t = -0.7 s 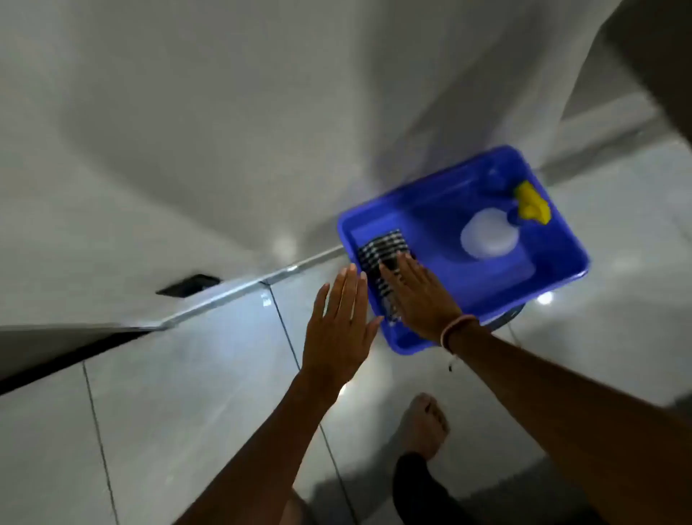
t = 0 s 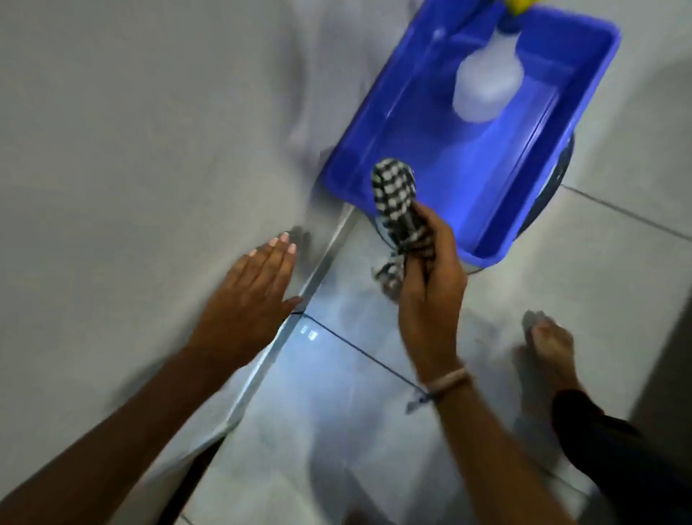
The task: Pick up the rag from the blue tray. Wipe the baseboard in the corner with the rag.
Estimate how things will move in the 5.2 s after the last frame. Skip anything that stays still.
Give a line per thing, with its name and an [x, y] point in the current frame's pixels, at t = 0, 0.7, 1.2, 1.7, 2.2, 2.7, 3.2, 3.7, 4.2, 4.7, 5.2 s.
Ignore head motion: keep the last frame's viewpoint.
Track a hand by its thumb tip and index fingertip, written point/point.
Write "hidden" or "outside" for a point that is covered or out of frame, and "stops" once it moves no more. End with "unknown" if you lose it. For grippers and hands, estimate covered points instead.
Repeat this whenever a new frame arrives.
black-and-white checkered rag: [400, 217] [349, 228] [321, 277] [300, 320] [307, 306] [304, 303] [284, 341] [241, 424] [238, 424] [270, 374] [292, 330]
left hand: [294, 285]/[274, 247] [300, 271]/[315, 240] [299, 262]/[312, 230] [304, 267]/[319, 235] [301, 259]/[314, 231] [266, 315]/[265, 284] [223, 385]/[198, 369] [230, 371]/[208, 361] [220, 359]/[215, 349] stops
right hand: [415, 262]/[418, 213] [345, 239]/[358, 226] [312, 278]/[331, 262] [283, 329]/[307, 305] [292, 312]/[317, 288] [291, 307]/[316, 289] [269, 346]/[297, 319] [231, 435]/[244, 399] [217, 445]/[247, 400] [244, 404]/[277, 360] [267, 348]/[305, 314]

